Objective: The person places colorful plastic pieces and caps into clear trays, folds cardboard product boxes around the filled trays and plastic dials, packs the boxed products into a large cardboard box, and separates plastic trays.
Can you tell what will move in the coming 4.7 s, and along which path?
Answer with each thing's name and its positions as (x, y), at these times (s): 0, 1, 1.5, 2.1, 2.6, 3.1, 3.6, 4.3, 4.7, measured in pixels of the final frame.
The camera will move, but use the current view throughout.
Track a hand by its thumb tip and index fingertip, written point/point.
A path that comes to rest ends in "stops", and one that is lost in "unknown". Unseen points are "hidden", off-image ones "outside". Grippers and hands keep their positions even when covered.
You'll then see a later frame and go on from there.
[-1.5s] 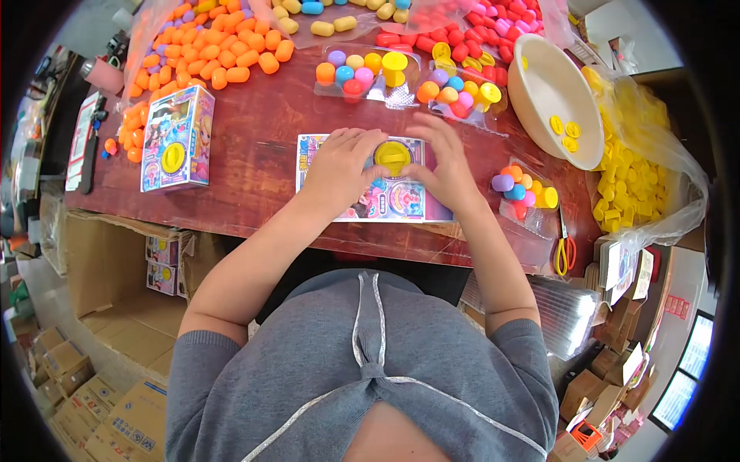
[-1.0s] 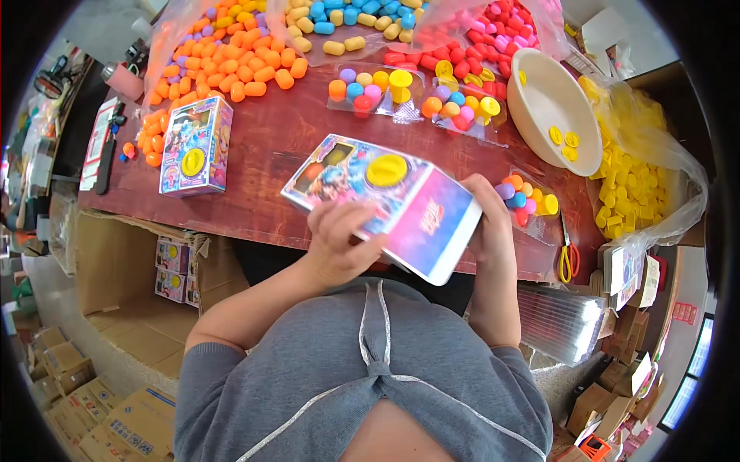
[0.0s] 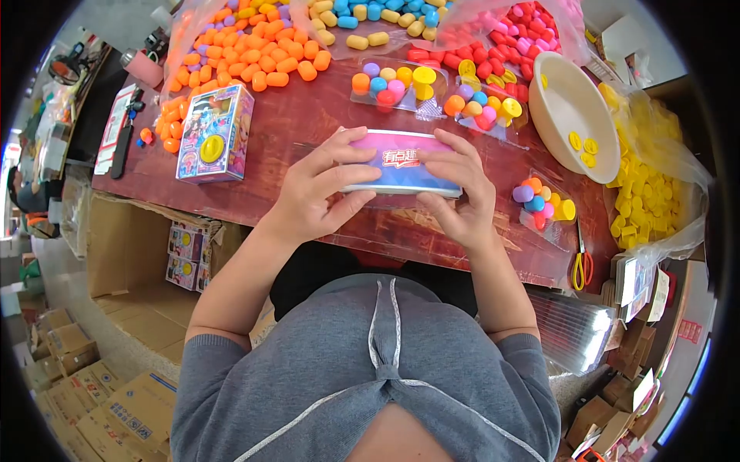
colorful printed toy box: (400, 163) (332, 189) (275, 136) (335, 184) (334, 176) (112, 196) (155, 255) (224, 270) (224, 270)
colorful printed toy box: (214, 135) (214, 135) (216, 141) (242, 176) (244, 181) (68, 265) (176, 291) (224, 307) (224, 307)
left hand: (373, 197)/(377, 176) (284, 193)/(243, 124) (197, 164)/(198, 169) (218, 230)/(206, 237) (265, 224)/(279, 226) (99, 256)/(107, 245) (164, 288)/(156, 290) (215, 289)/(212, 282) (195, 257)/(182, 259)
right hand: (408, 208)/(421, 172) (353, 222)/(347, 180) (313, 181)/(285, 168) (354, 247)/(335, 220) (350, 246)/(336, 221) (374, 229)/(369, 200) (366, 224)/(360, 198) (369, 221)/(360, 205) (369, 221)/(360, 204)

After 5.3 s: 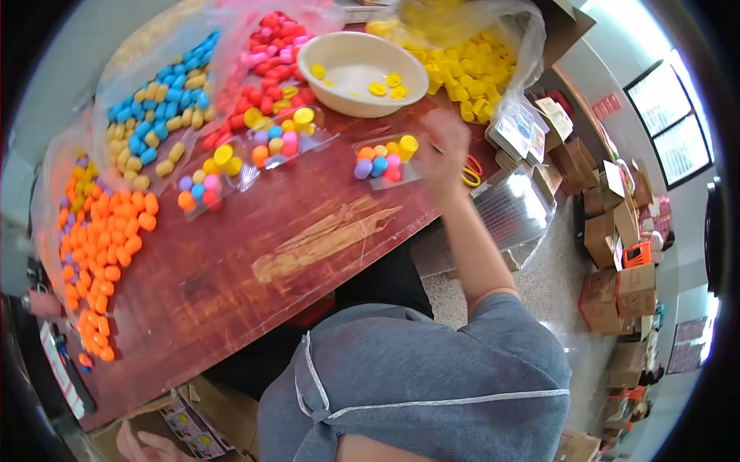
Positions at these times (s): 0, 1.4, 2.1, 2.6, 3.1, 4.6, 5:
colorful printed toy box: hidden (254, 202) (209, 270) (207, 269) (178, 296) (304, 251) (307, 247)
left hand: (133, 432)/(125, 423) (243, 233)/(235, 214) (162, 274)/(182, 240) (177, 284)/(192, 245) (194, 259)/(196, 239) (292, 243)/(245, 203) (277, 228)/(249, 216)
right hand: (422, 142)/(426, 124) (354, 280)/(363, 208) (320, 281)/(315, 280) (323, 263)/(318, 262) (330, 248)/(334, 245) (309, 222)/(297, 190) (310, 213)/(310, 195)

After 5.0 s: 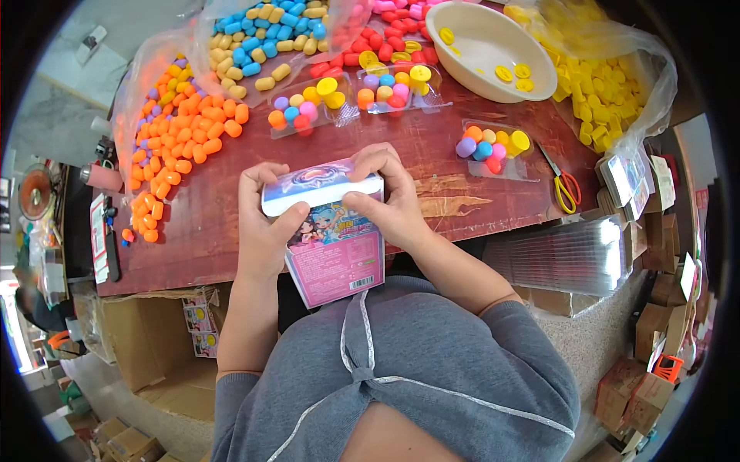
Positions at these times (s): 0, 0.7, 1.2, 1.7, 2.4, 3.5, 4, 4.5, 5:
colorful printed toy box: (330, 231) (347, 187) (243, 204) (292, 215) (301, 198) (346, 205) (349, 195) (343, 175) (342, 178)
clear tray of colorful capsules: (491, 149) (491, 149) (491, 149) (492, 164) (446, 180) hidden hidden hidden hidden
left hand: (302, 201)/(279, 177) (273, 216)/(259, 166) (186, 275)/(182, 252) (313, 220)/(313, 213) (318, 176)/(322, 172) (347, 246)/(347, 185) (348, 241)/(346, 189) (350, 220)/(344, 171) (351, 220)/(345, 171)
right hand: (348, 194)/(355, 172) (408, 168)/(407, 161) (527, 126)/(521, 110) (519, 178)/(521, 148) (474, 193)/(479, 165) (406, 173)/(380, 168) (486, 88)/(480, 82) (470, 75)/(470, 64) (498, 60)/(499, 42)

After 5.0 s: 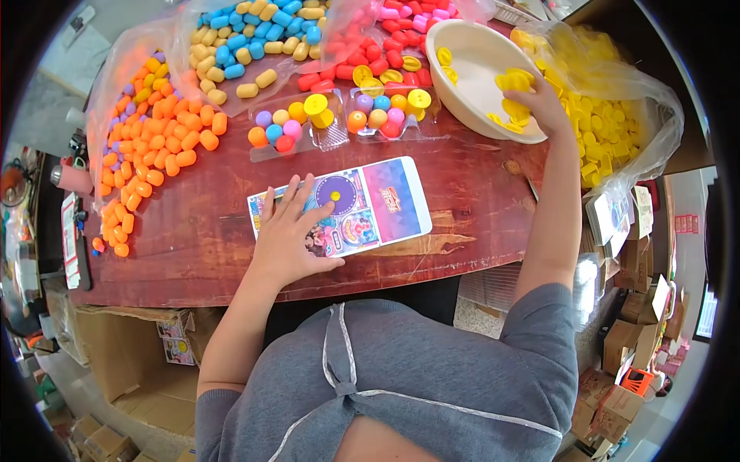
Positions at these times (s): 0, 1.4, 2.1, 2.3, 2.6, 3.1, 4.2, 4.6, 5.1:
yellow plastic dial: hidden (463, 164) (331, 199) (332, 200) (334, 198) (333, 196) hidden hidden hidden
handful of yellow plastic dials: (516, 88) (489, 176) stops
left hand: (336, 259)/(333, 206) (336, 233)/(328, 208) (329, 218)/(316, 186) (329, 217)/(320, 189) (326, 208)/(322, 189) (325, 205)/(319, 186) (305, 252)/(290, 223) (311, 257)/(305, 241) (312, 256)/(311, 249)
right hand: (507, 97)/(509, 76) (473, 164)/(476, 160) (341, 199)/(336, 189) (344, 205)/(337, 194) (347, 211)/(342, 198) (346, 206)/(341, 182) (369, 246)/(374, 196) (344, 252)/(348, 224) (350, 258)/(350, 227)

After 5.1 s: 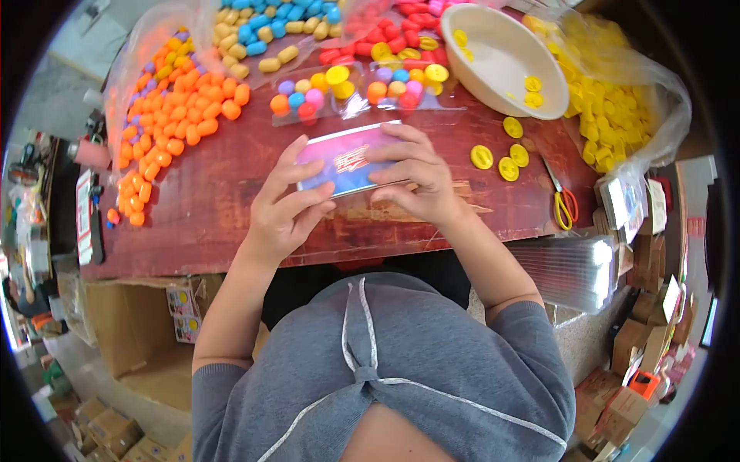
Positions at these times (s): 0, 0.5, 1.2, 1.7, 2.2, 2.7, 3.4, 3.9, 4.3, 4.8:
colorful printed toy box: (349, 161) (315, 196) (171, 194) (174, 192) (169, 195) stops
colorful printed toy box: hidden hidden (634, 199) (670, 237) (349, 136) (351, 192) (355, 212) (350, 237) (348, 236) (358, 144)
yellow plastic dial: hidden (322, 159) (165, 211) stops
left hand: (332, 204)/(332, 194) (317, 235)/(327, 166) (184, 230)/(165, 215) (195, 214)/(166, 206) (291, 185)/(290, 154) (333, 221)/(327, 200) (345, 232)/(307, 149) (319, 209)/(287, 169) (321, 212)/(304, 186) (231, 199)/(229, 158)
right hand: (370, 207)/(371, 174) (381, 235)/(401, 137) (611, 179)/(627, 198) (657, 242)/(656, 238) (500, 226)/(446, 175) (374, 195)/(371, 165) (397, 199)/(408, 145) (385, 206)/(397, 170) (369, 198)/(390, 171) (459, 113)/(461, 111)

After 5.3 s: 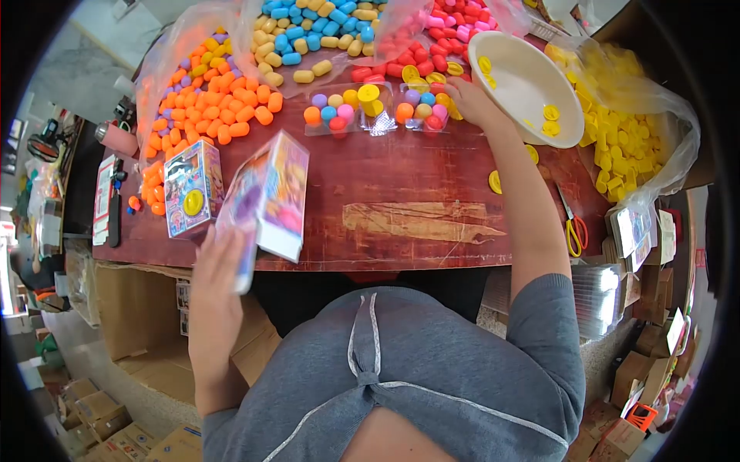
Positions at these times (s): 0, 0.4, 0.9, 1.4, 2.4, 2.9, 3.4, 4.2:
colorful printed toy box: (266, 202) (283, 216) (299, 210) (307, 215) (319, 213) (349, 221) (382, 214) (383, 215)
clear tray of colorful capsules: (428, 110) (438, 129) (441, 133) (446, 165) (429, 205) (421, 213) hidden hidden
left hand: (236, 271)/(231, 231) (310, 289)/(319, 246) (327, 184)/(333, 169) (328, 179)/(332, 168) (341, 186)/(347, 163) (399, 208)/(394, 156) (372, 256)/(391, 180) (380, 246)/(384, 203)
right hand: (449, 83)/(450, 78) (468, 141)/(467, 116) (468, 148)/(474, 125) (471, 183)/(477, 156) (453, 217)/(464, 186) (435, 223)/(436, 195) (437, 191)/(414, 184) (498, 180)/(502, 177)

